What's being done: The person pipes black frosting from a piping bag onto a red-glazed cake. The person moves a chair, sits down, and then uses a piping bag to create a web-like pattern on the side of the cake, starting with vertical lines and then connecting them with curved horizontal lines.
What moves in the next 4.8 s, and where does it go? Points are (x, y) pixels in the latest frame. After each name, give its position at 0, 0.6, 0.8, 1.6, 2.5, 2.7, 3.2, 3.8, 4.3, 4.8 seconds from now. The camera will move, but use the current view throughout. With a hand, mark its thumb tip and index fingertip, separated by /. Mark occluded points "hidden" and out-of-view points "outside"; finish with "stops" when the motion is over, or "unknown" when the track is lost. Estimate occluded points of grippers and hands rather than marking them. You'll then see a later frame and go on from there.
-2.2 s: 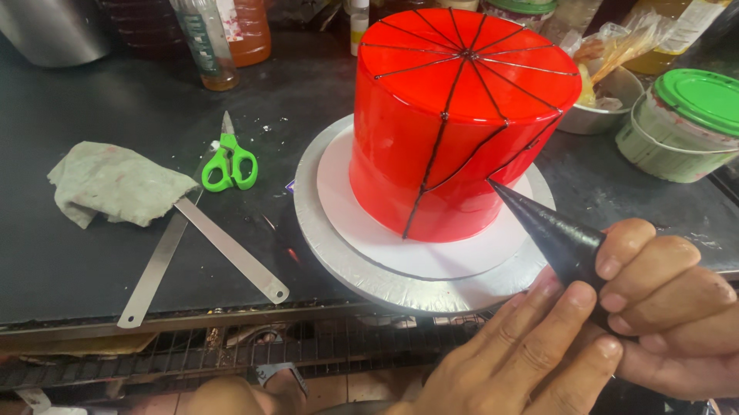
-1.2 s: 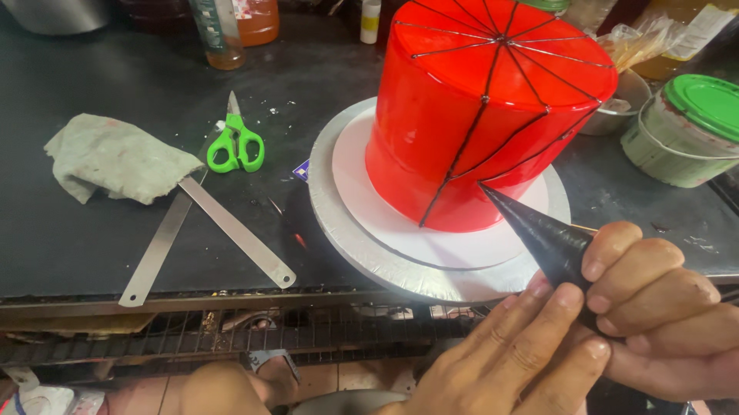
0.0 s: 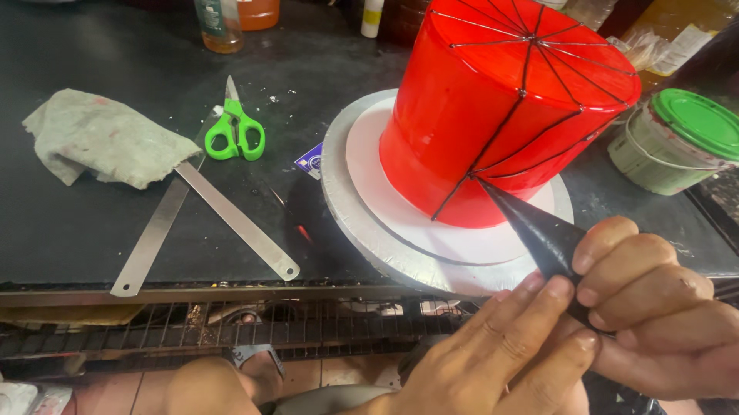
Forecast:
black frosting piping bag: (547, 236) (582, 252) (593, 271) (548, 245) (587, 258) (613, 264) (647, 249) (629, 252) (650, 231) (678, 184)
red-glazed cake on silver turntable: (491, 129) (491, 129) (491, 129) (491, 129) (495, 126) (499, 126) (487, 126) (523, 116) stops
left hand: (572, 345)/(582, 329) (588, 375)/(595, 349) (570, 403)/(572, 336) (547, 403)/(538, 318) (531, 383)/(516, 311) (521, 364)/(501, 301) (550, 354)/(531, 308) (582, 371)/(567, 318) (687, 338)/(707, 293) (703, 307)/outside
right hand: (549, 333)/(644, 336) (575, 349)/(647, 365) (572, 308)/(601, 354) (536, 314)/(649, 339) (578, 288)/(631, 328) (640, 279)/(659, 324) (641, 270)/(716, 326) (604, 278)/(626, 311) (616, 313)/(678, 331) (648, 279)/outside

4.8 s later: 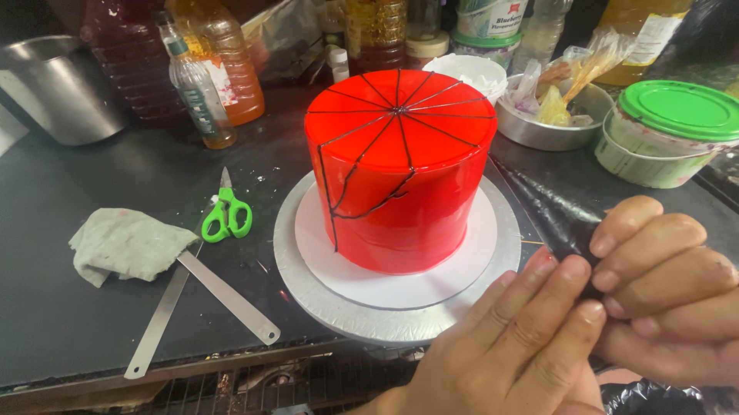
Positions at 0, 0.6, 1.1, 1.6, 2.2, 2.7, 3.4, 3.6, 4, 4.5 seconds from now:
black frosting piping bag: (561, 219) (550, 212) (549, 213) (549, 222) (539, 236) (534, 247) (522, 261) (517, 264) (507, 271) (495, 277)
left hand: (575, 349)/(584, 304) (566, 341)/(573, 289) (571, 350)/(572, 298) (576, 356)/(574, 306) (557, 357)/(560, 321) (555, 367)/(554, 331) (535, 379)/(529, 350) (530, 383)/(525, 354) (519, 398)/(513, 361) (502, 396)/(501, 368)
right hand: (558, 317)/(661, 323) (547, 306)/(642, 307) (551, 317)/(638, 314) (555, 323)/(644, 323) (544, 334)/(630, 336) (547, 355)/(625, 349) (541, 367)/(606, 369) (536, 370)/(596, 371) (527, 378)/(578, 378) (518, 389)/(569, 382)

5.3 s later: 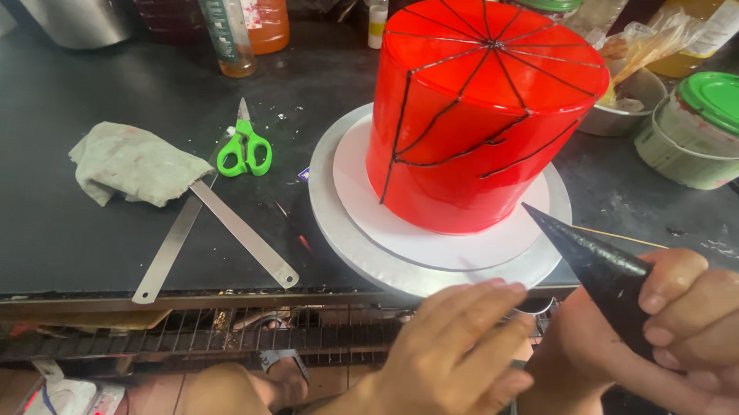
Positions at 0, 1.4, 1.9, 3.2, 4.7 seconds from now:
black frosting piping bag: (600, 270) (555, 261) (535, 252) (538, 251) (581, 253)
left hand: (534, 371)/(520, 313) (547, 380)/(536, 314) (534, 372)/(521, 308) (515, 361)/(506, 300) (466, 335)/(457, 289)
right hand: (589, 307)/(612, 328) (549, 307)/(635, 349) (541, 320)/(626, 339) (523, 297)/(605, 343) (588, 294)/(597, 311)

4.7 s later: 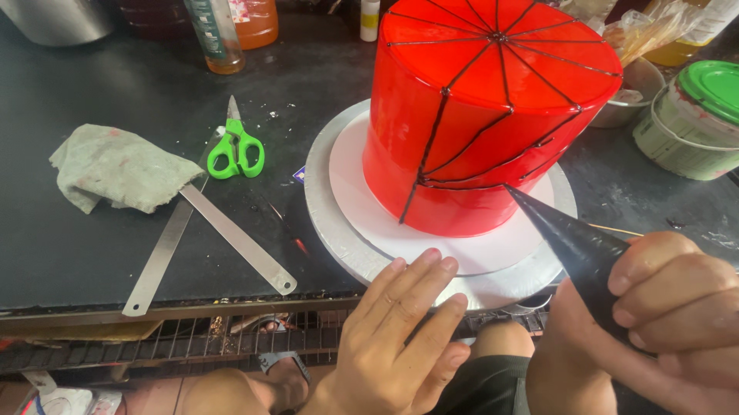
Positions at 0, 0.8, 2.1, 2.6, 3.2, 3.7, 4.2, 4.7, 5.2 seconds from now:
black frosting piping bag: (580, 250) (613, 261) (541, 262) (546, 270) (553, 276) (549, 263) (546, 262) (546, 265) (542, 268)
left hand: (466, 345)/(455, 296) (460, 341)/(446, 301) (495, 355)/(484, 321) (501, 353)/(488, 320) (513, 355)/(498, 318) (519, 360)/(496, 332) (516, 359)/(498, 330) (516, 357)/(496, 328) (512, 357)/(497, 323)
right hand: (588, 292)/(597, 310) (647, 254)/(705, 307) (544, 300)/(559, 322) (555, 302)/(563, 321) (579, 309)/(550, 317) (589, 319)/(549, 300) (582, 311)/(545, 295) (572, 316)/(539, 304) (542, 297)/(555, 327)

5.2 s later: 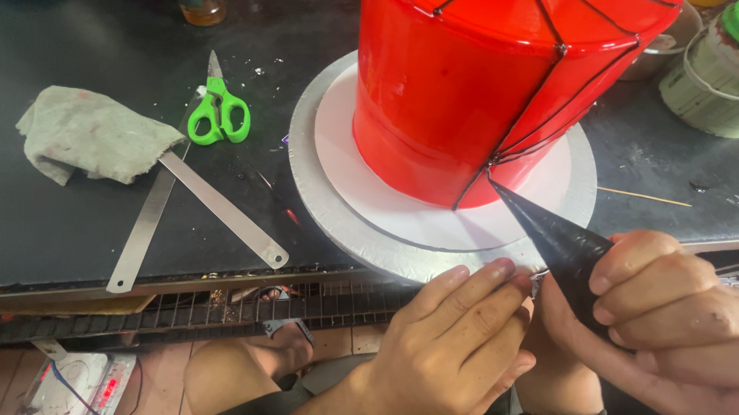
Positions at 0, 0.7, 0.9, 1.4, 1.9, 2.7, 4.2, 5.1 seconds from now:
black frosting piping bag: (563, 246) (562, 254) (559, 255) (556, 259) (558, 261) (561, 240) (565, 240) (572, 253)
left hand: (529, 351)/(514, 312) (530, 351)/(521, 303) (533, 351)/(522, 302) (532, 351)/(521, 303) (528, 354)/(522, 304) (521, 372)/(500, 331) (521, 364)/(498, 324) (511, 363)/(499, 316)
right hand: (562, 277)/(576, 311) (554, 293)/(602, 326) (549, 296)/(609, 324) (552, 302)/(606, 330) (556, 312)/(628, 349) (609, 298)/(566, 275) (595, 302)/(558, 285) (566, 291)/(592, 328)

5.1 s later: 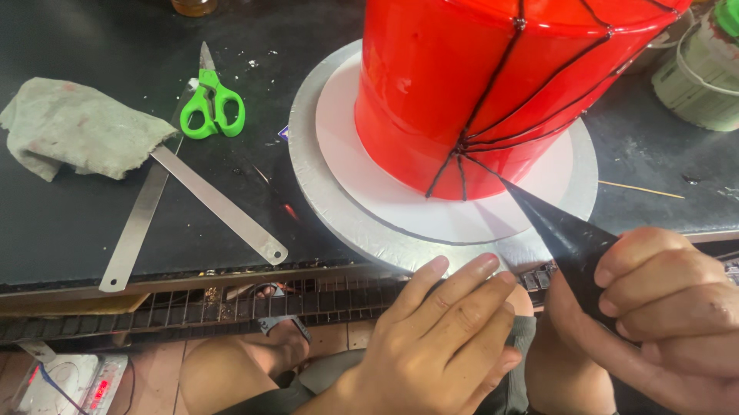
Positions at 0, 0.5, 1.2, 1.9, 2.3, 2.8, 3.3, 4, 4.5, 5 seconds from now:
black frosting piping bag: (574, 242) (574, 245) (572, 250) (612, 259) (581, 239) (569, 222) (555, 218) (552, 220) (568, 226) (583, 235)
left hand: (518, 350)/(505, 304) (514, 351)/(506, 301) (516, 351)/(506, 300) (497, 349)/(490, 301) (512, 357)/(500, 310) (529, 379)/(512, 338) (530, 353)/(511, 314) (518, 357)/(503, 320) (509, 352)/(494, 317) (486, 350)/(477, 308)
right hand: (568, 281)/(595, 316) (556, 275)/(607, 313) (575, 288)/(589, 307) (614, 293)/(580, 296) (613, 287)/(575, 277) (611, 278)/(608, 274) (584, 273)/(596, 272) (547, 264)/(592, 293) (566, 279)/(608, 297) (593, 282)/(606, 287)

